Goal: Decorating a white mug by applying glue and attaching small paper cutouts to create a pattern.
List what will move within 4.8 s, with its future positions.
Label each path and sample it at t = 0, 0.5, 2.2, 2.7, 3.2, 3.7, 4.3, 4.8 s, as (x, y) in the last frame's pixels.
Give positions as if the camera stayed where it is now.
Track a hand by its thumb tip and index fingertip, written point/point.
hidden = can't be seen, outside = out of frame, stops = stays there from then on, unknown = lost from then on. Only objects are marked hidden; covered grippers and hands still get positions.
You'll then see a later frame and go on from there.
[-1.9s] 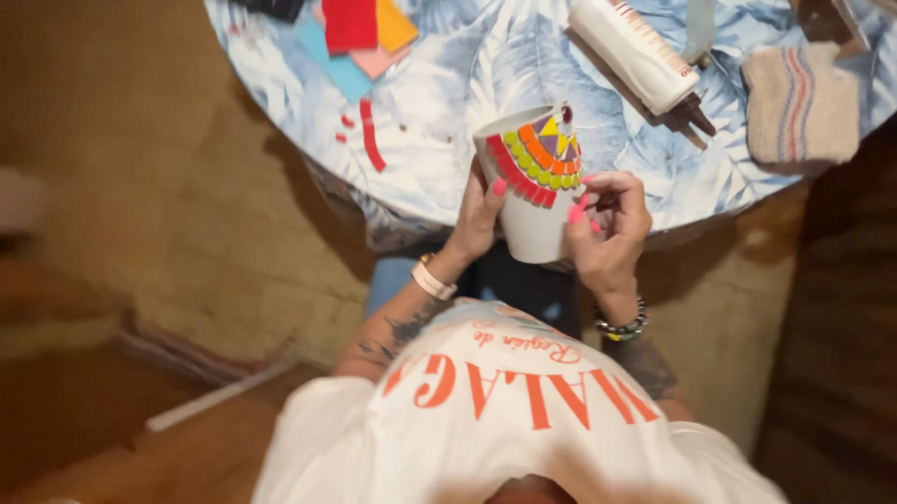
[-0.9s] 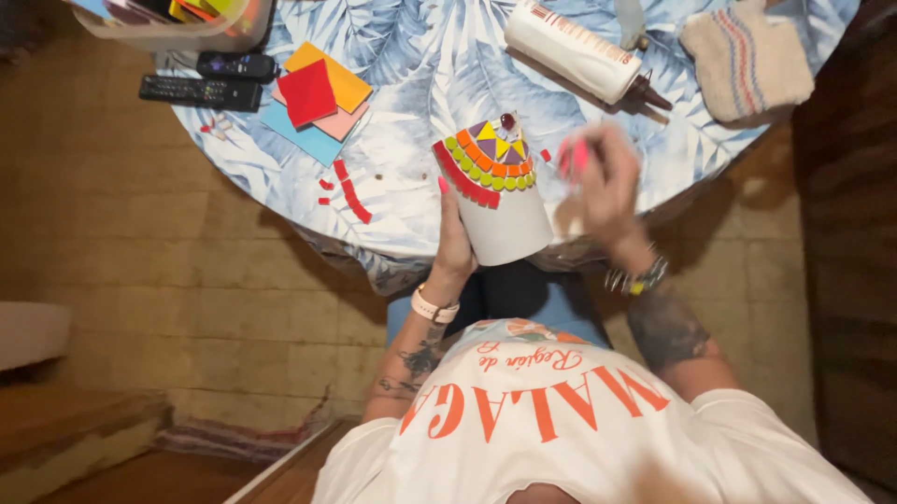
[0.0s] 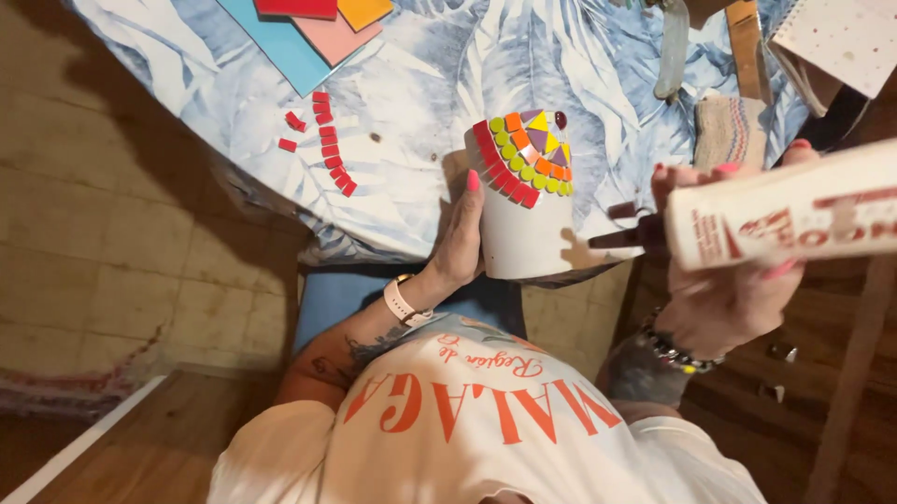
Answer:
white glue bottle: (778, 213) (739, 231) (740, 240) (735, 249) (733, 235) (736, 247) (741, 237) (732, 252)
right hand: (771, 268)/(794, 156) (659, 267)/(740, 186) (748, 245)/(667, 172) (753, 282)/(714, 194) (721, 252)/(759, 184) (659, 268)/(719, 218) (715, 253)/(772, 214) (748, 259)/(718, 194)

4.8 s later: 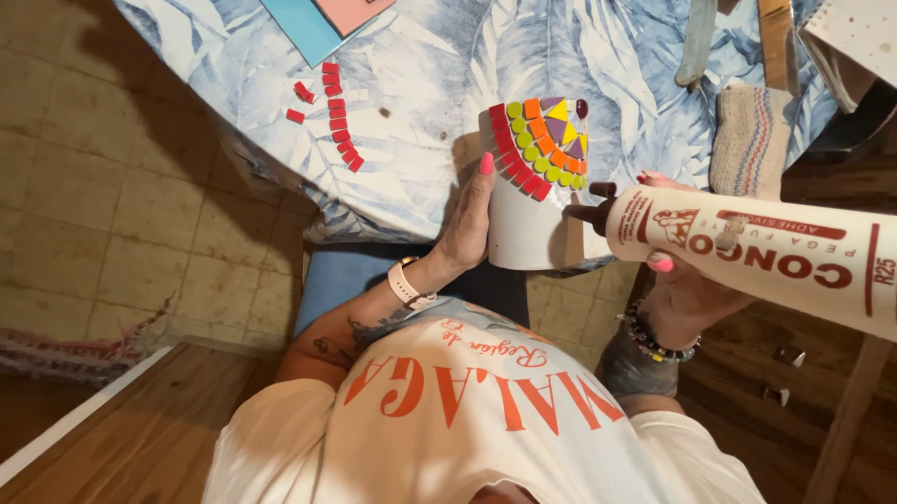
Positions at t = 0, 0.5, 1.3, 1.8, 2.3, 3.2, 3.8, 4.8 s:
white mug with mosaic pattern: (535, 183) (537, 184) (533, 189) (529, 190) (524, 186) (536, 188) (536, 189) (536, 205)
white glue bottle: (754, 253) (750, 247) (762, 240) (744, 229) (743, 218) (691, 109) stops
small red cutout: hidden hidden hidden (588, 167) (588, 167) (588, 167) (588, 167) (598, 248)
left hand: (487, 171)/(518, 146) (486, 162)/(522, 140) (483, 165)/(519, 145) (481, 164)/(517, 145) (477, 164)/(514, 143) (489, 160)/(536, 140) (500, 151)/(534, 149) (501, 203)/(510, 162)
right hand: (770, 261)/(743, 192) (758, 265)/(765, 199) (688, 247)/(791, 231) (675, 237)/(774, 214) (675, 231)/(761, 209) (633, 248)/(579, 191) (585, 174)/(593, 143) (582, 250)/(601, 240)

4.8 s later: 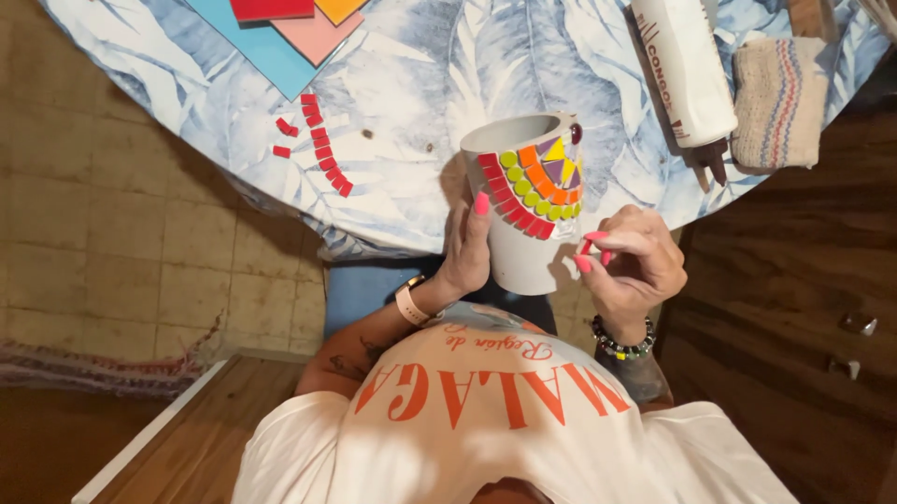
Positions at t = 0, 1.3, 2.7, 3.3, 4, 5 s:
white mug with mosaic pattern: (526, 203) (531, 195) (529, 196) (525, 197) (527, 194) (549, 204)
small red cutout: (586, 248) (574, 230) stops
left hand: (487, 207)/(496, 160) (487, 187)/(524, 167) (481, 185)/(520, 168) (479, 191)/(512, 170) (493, 194)/(511, 158) (498, 195)/(504, 154)
right hand: (572, 250)/(591, 237) (564, 243)/(588, 225) (569, 236)/(583, 225) (571, 236)/(586, 223) (574, 238)/(577, 236) (376, 184)/(343, 172)

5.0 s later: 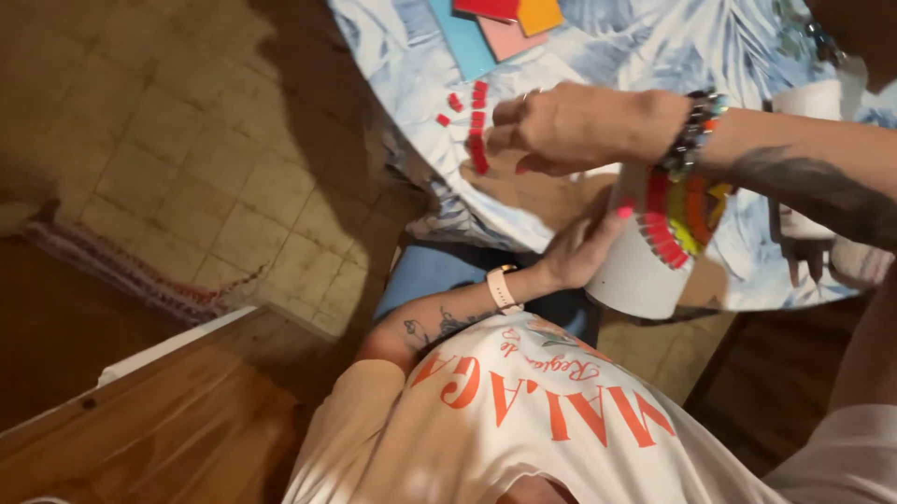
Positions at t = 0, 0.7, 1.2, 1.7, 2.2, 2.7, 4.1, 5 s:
white mug with mosaic pattern: (659, 238) (666, 234) (662, 231) (643, 214) (640, 214) (642, 216) (643, 223) (646, 223)
small red cutout: (680, 262) (686, 258) (681, 250) (650, 228) (641, 230) (646, 231) (649, 246) (651, 248)
small red cutout: (482, 169) hidden hidden (784, 175) (743, 222) (700, 255) (681, 251) (679, 253)
left hand: (618, 214)/(626, 185) (626, 201)/(637, 180) (633, 192)/(636, 176) (600, 179)/(621, 170) (603, 176)/(630, 165) (610, 175)/(645, 179) (609, 184)/(649, 195) (612, 182)/(655, 199)
right hand: (519, 168)/(494, 150) (486, 161)/(481, 160) (526, 124)/(537, 135) (792, 169)/(806, 162) (749, 228)/(786, 201) (700, 260)/(720, 244) (687, 259)/(705, 247) (683, 260)/(702, 250)

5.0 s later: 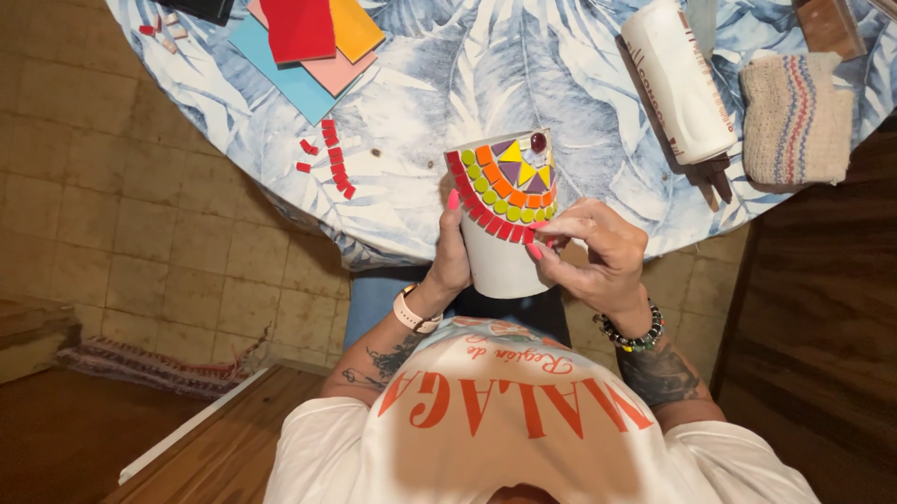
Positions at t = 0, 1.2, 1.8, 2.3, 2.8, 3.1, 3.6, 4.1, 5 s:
white mug with mosaic pattern: (503, 211) (505, 215) (528, 217) (516, 225) (519, 213) (512, 208) (502, 207) (500, 208) (498, 215)
small red cutout: (516, 234) (517, 237) (553, 240) (540, 243) (543, 231) (534, 221) (508, 222) (505, 224) (499, 234)
small red cutout: (528, 235) (529, 239) (559, 241) (545, 246) (549, 232) (540, 224) (519, 225) (515, 228) (510, 238)
small red cutout: (310, 147) (310, 147) (310, 147) (321, 142) (340, 134) (360, 125) (569, 204) (544, 232) (524, 238)
left hand: (451, 185)/(509, 184) (451, 191)/(509, 189) (474, 207)/(496, 176) (463, 206)/(490, 176) (465, 199)/(484, 159) (454, 186)/(478, 161) (447, 181)/(461, 153) (446, 184)/(470, 159) (443, 181)/(490, 182)
right hand: (532, 241)/(540, 229) (567, 235)/(577, 209) (370, 179)/(340, 163) (297, 171)/(291, 159) (292, 159)/(288, 154) (331, 130)/(324, 137) (567, 218)/(581, 198) (549, 236)/(568, 213) (523, 249)/(539, 224)

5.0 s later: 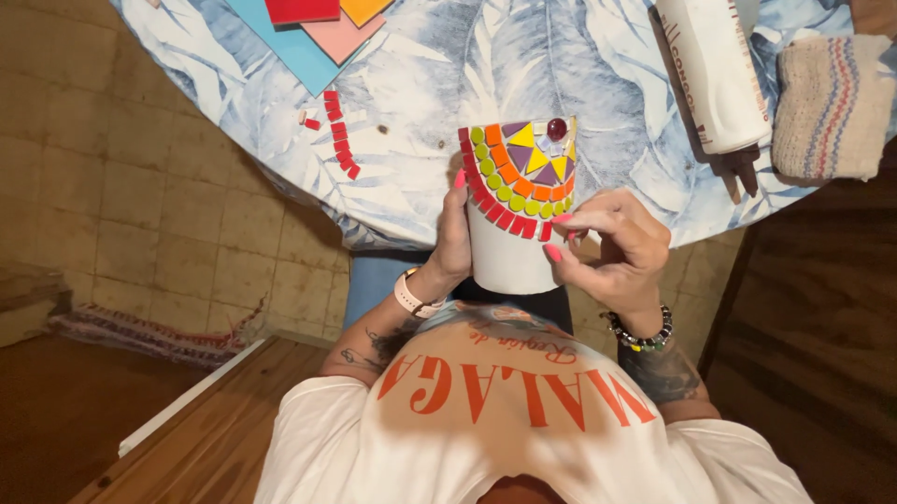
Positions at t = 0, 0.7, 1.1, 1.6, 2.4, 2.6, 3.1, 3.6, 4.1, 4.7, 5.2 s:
right hand: (545, 245)/(565, 220) (547, 245)/(561, 227) (546, 243)/(561, 224) (562, 249)/(567, 236) (551, 250)/(552, 241) (549, 252)/(562, 233) (533, 249)/(554, 228) (534, 245)/(553, 226) (560, 250)/(589, 219) (543, 245)/(564, 226) (543, 245)/(562, 228)

